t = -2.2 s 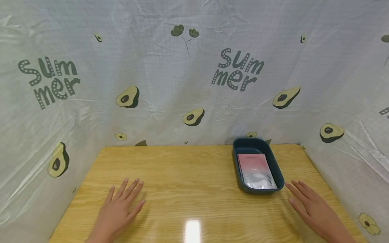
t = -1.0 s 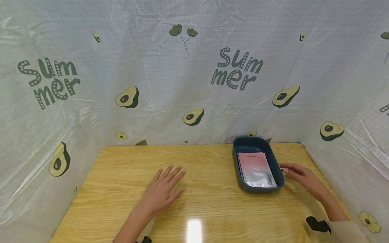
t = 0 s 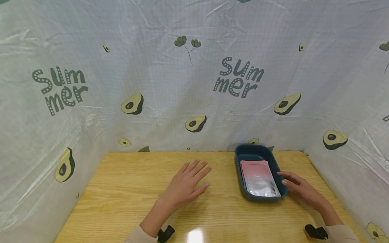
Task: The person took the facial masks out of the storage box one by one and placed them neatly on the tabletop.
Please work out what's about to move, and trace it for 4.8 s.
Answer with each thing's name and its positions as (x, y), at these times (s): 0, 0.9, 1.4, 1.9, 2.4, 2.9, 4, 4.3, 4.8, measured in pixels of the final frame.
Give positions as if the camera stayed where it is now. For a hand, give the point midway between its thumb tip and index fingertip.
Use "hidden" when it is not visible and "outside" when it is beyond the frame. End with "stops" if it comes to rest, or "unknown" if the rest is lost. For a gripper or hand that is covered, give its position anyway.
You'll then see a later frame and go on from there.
pink and silver mask packet: (259, 178) (259, 178) (259, 178) (259, 178) (259, 178) (259, 178) (260, 177) (261, 177) (264, 172)
left hand: (208, 175) (223, 164) (232, 156) (243, 152) (256, 151) (261, 166) (253, 163) (256, 163) (253, 160)

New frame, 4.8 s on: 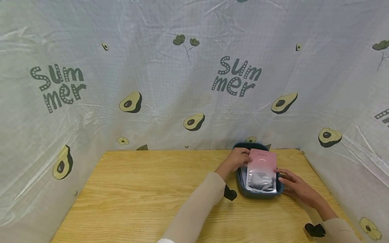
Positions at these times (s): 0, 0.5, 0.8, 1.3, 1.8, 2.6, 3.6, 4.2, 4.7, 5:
pink and silver mask packet: (262, 170) (262, 168) (260, 164) (251, 160) (244, 156) (220, 150) (184, 154) (163, 165) (158, 165) (157, 164)
left hand: (250, 158) (250, 162) (248, 157) (239, 153) (231, 150) (207, 146) (171, 151) (151, 161) (145, 162) (143, 162)

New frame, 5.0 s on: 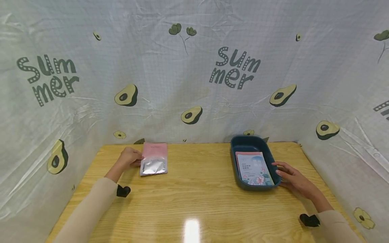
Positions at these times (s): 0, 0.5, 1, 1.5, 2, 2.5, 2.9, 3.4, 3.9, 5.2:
left hand: (140, 157) (142, 157) (141, 159) (160, 156) (210, 155) (245, 156) (255, 156) (252, 158) (252, 159) (249, 154)

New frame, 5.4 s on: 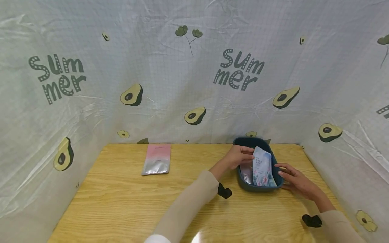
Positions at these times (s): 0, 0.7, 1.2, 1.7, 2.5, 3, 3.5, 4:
blue floral mask packet: (263, 167) (263, 168) (254, 158) (243, 148) (207, 147) (196, 153) (190, 158) (190, 161)
left hand: (252, 154) (254, 160) (245, 151) (231, 144) (194, 143) (184, 145) (178, 151) (176, 155)

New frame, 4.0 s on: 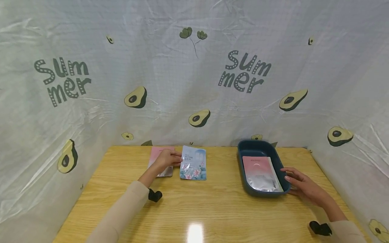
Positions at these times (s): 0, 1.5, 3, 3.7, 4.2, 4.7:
pink and silver mask packet: (260, 173) (260, 173) (260, 173) (260, 173) (265, 178) (268, 178)
left hand: (180, 157) (175, 157) (209, 158) (255, 159) (258, 161) (254, 155)

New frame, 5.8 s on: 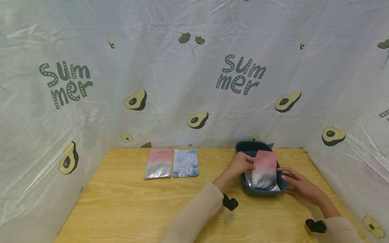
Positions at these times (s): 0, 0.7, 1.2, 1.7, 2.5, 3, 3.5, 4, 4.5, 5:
pink and silver mask packet: (264, 170) (260, 162) (259, 155) (253, 151) (234, 145) (220, 146) (217, 149) (215, 151) (215, 155) (215, 160)
left hand: (254, 165) (250, 156) (247, 149) (241, 146) (222, 141) (208, 142) (205, 145) (202, 146) (202, 150) (203, 155)

